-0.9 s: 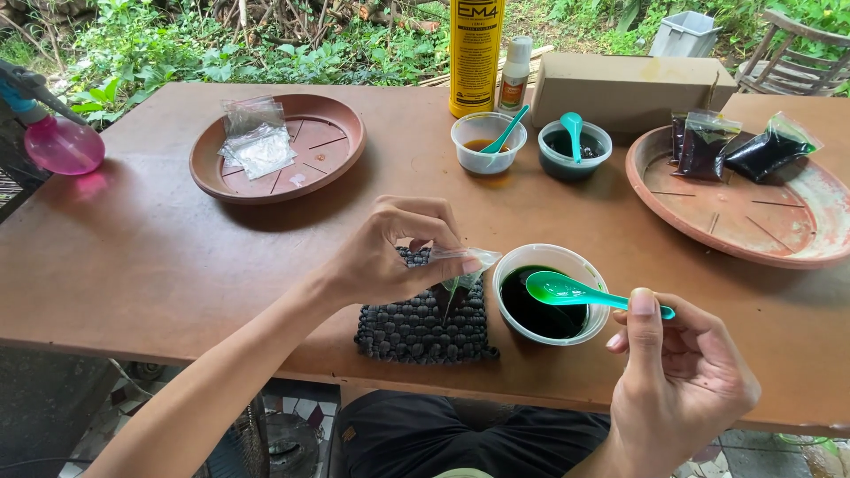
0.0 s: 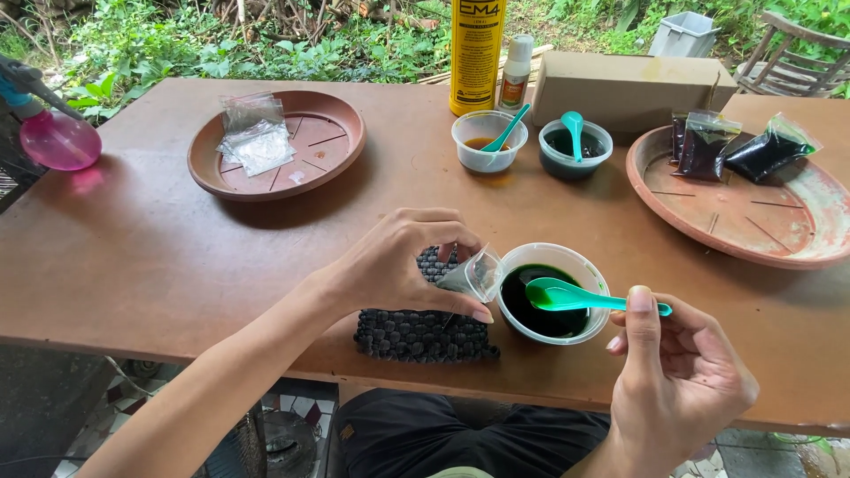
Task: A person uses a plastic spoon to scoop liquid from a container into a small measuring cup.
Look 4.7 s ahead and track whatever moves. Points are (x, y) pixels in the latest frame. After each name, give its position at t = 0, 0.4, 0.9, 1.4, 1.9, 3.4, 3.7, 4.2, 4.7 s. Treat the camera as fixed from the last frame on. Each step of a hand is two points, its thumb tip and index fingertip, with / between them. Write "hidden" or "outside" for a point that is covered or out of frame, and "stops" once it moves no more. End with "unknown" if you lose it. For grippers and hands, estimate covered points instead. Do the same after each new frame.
teal plastic spoon: (587, 299) (583, 302) (600, 297) (547, 270) (571, 273) (601, 304) (601, 304) (585, 291) (516, 275)
right hand: (641, 286)/(640, 299) (644, 287)/(636, 299) (682, 293)/(665, 305) (606, 256)/(603, 262) (641, 275)/(636, 282) (677, 295)/(666, 308) (681, 300)/(664, 309) (671, 287)/(648, 296) (552, 282)/(564, 276)

